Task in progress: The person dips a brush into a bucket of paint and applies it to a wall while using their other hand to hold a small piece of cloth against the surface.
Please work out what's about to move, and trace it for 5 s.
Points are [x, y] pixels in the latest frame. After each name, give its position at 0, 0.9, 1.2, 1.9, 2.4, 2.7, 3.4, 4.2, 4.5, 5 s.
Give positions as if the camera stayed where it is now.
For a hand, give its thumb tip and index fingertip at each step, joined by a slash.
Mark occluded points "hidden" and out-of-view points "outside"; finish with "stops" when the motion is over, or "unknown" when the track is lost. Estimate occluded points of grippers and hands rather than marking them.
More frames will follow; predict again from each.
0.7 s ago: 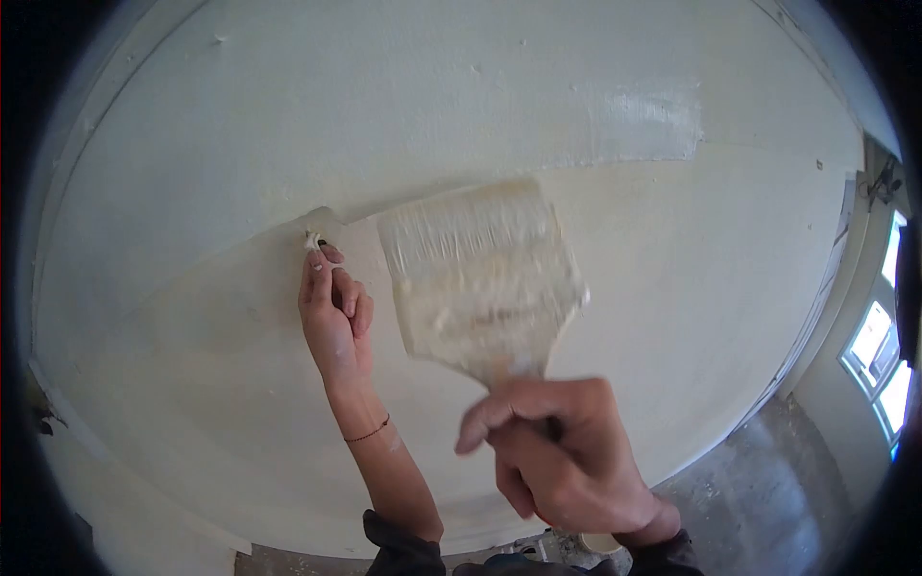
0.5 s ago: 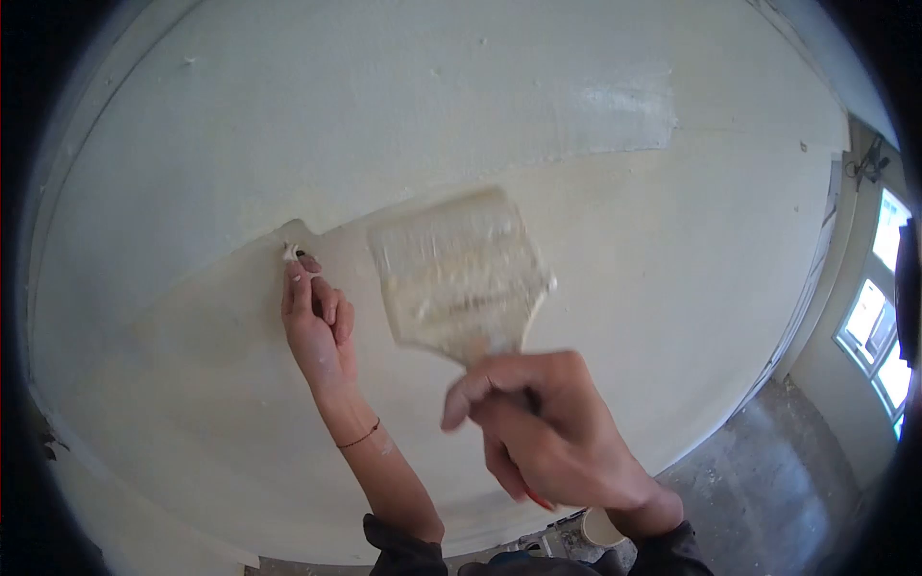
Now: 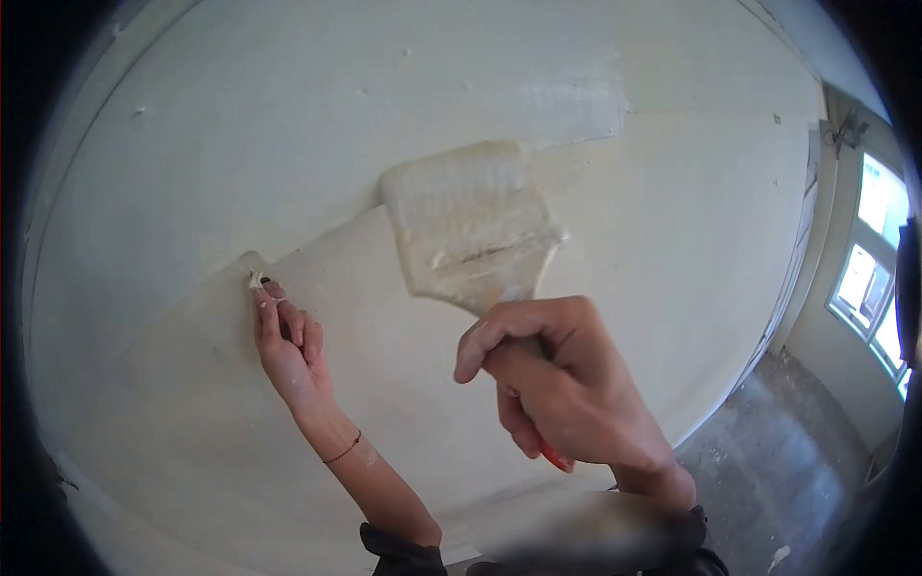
wide paint-covered brush: [480, 252] [507, 253] [408, 306] [345, 339] [331, 314] [319, 327] [275, 253] [288, 294] [267, 322] [385, 331]
left hand: [256, 295]/[279, 290] [257, 295]/[277, 289] [261, 287]/[288, 286] [266, 282]/[294, 284] [260, 287]/[290, 288] [264, 283]/[292, 285] [259, 288]/[290, 292] [271, 281]/[291, 277] [282, 286]/[296, 272] [263, 272]/[292, 277]
right hand: [515, 355]/[488, 388] [543, 355]/[520, 385] [445, 411]/[421, 438] [379, 432]/[356, 458] [365, 410]/[348, 434] [358, 428]/[340, 449] [407, 330]/[400, 288] [367, 369]/[331, 334] [331, 406]/[305, 362] [449, 415]/[435, 384]

